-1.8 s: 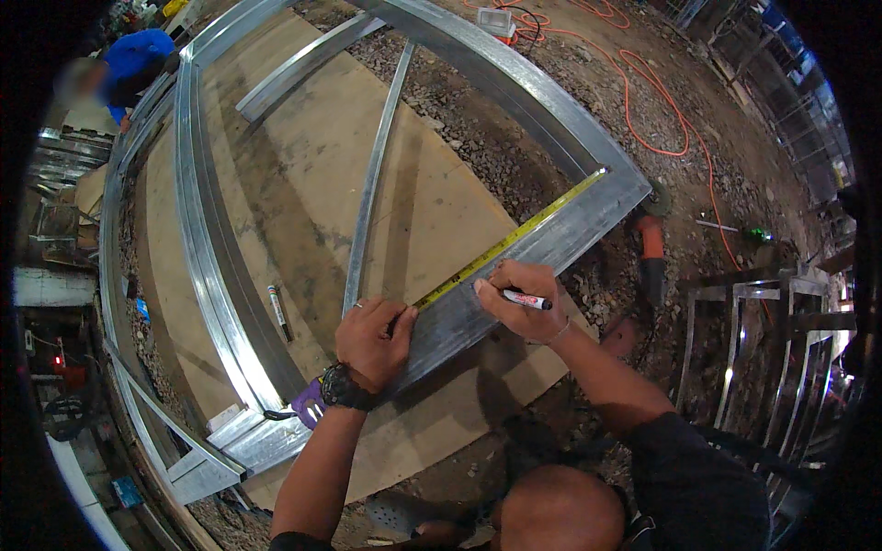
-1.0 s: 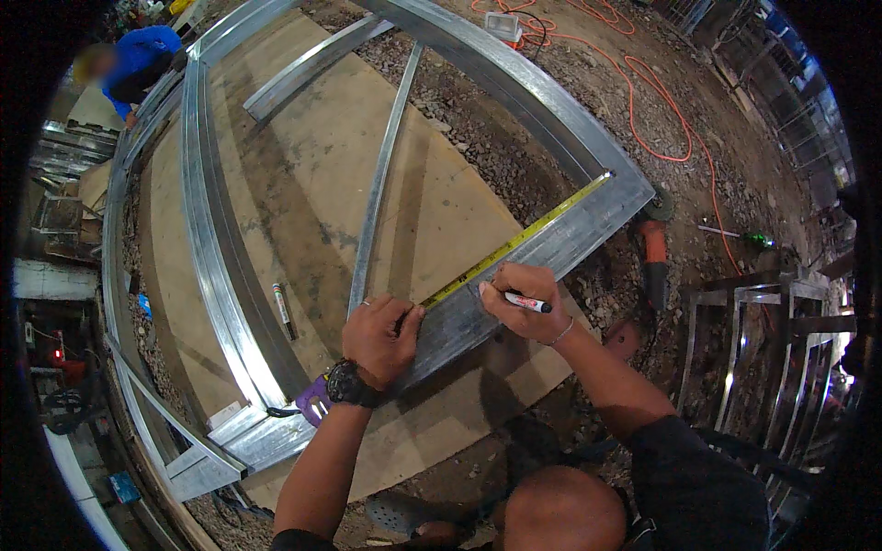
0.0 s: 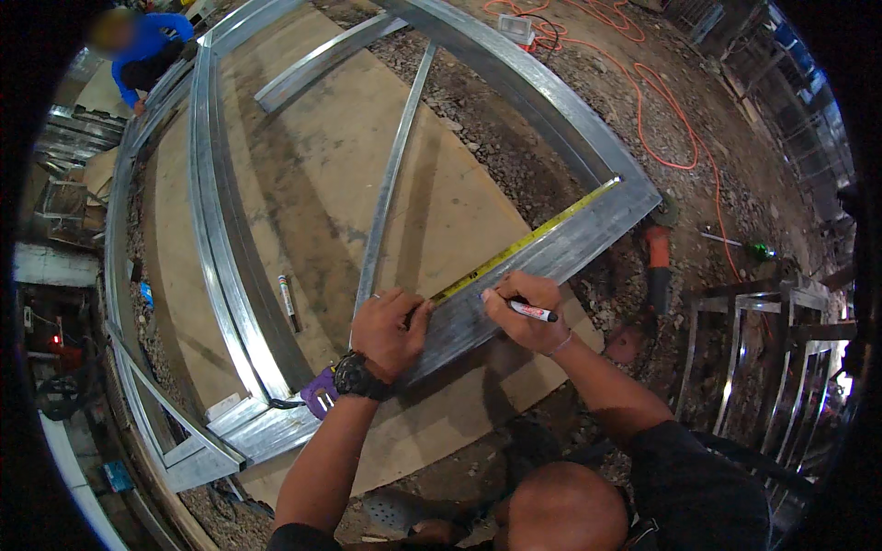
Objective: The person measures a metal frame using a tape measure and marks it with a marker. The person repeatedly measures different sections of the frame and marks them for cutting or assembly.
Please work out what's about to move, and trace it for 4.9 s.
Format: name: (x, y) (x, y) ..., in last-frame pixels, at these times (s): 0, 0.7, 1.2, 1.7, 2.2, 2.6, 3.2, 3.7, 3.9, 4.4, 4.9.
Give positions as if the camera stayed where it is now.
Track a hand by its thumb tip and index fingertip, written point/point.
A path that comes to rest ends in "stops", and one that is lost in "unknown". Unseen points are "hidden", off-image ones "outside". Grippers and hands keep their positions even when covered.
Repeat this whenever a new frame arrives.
purple and yellow tape measure: (480, 271) (477, 274) (477, 273) (474, 272) (425, 301) (424, 306) (395, 247) (351, 348) (352, 339) (364, 339) (370, 334)
white marker with black end: (532, 311) (520, 310) (517, 310) (551, 244) (516, 260) (486, 276) (566, 335) (495, 236) (505, 233) (486, 255) (488, 252)
left hand: (429, 306)/(421, 309) (429, 307)/(422, 310) (428, 307)/(421, 309) (424, 306)/(417, 308) (388, 351)/(364, 333) (331, 391)/(317, 375) (362, 386)/(365, 395) (262, 414)/(256, 415) (254, 415)/(253, 414) (272, 408)/(262, 383) (298, 393)/(295, 381)
right hand: (486, 294)/(506, 304) (476, 296)/(498, 303) (476, 295)/(497, 301) (519, 242)/(517, 217) (486, 263)/(483, 257) (459, 285)/(454, 276) (525, 298)/(534, 257) (472, 244)/(463, 232) (476, 255)/(468, 244) (464, 270)/(453, 261) (469, 268)/(454, 260)

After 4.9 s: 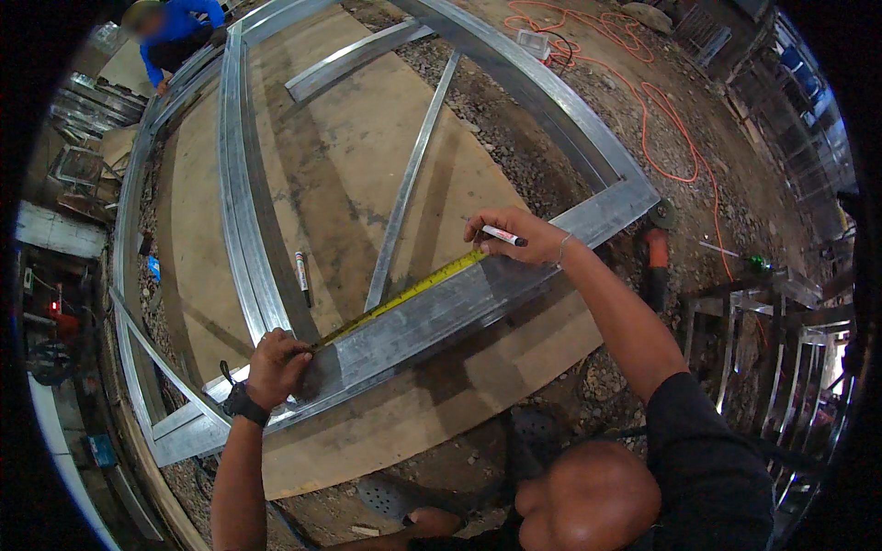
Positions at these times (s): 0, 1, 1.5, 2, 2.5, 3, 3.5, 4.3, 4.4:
white marker with black end: (502, 236) (497, 236) (506, 230) (517, 224) (527, 224) stops
left hand: (306, 362)/(304, 351) (342, 341)/(339, 334) (290, 370)/(283, 363) (304, 362)/(302, 351) (305, 364)/(303, 357) (303, 364)/(302, 352) (304, 363)/(305, 351) (324, 353)/(326, 319) (342, 344)/(343, 311)
right hand: (483, 249)/(470, 240) (481, 251)/(468, 240) (489, 242)/(478, 232) (505, 236)/(493, 226) (513, 234)/(501, 226) (509, 235)/(495, 224) (510, 239)/(496, 222) (503, 238)/(494, 223) (502, 236)/(493, 223)

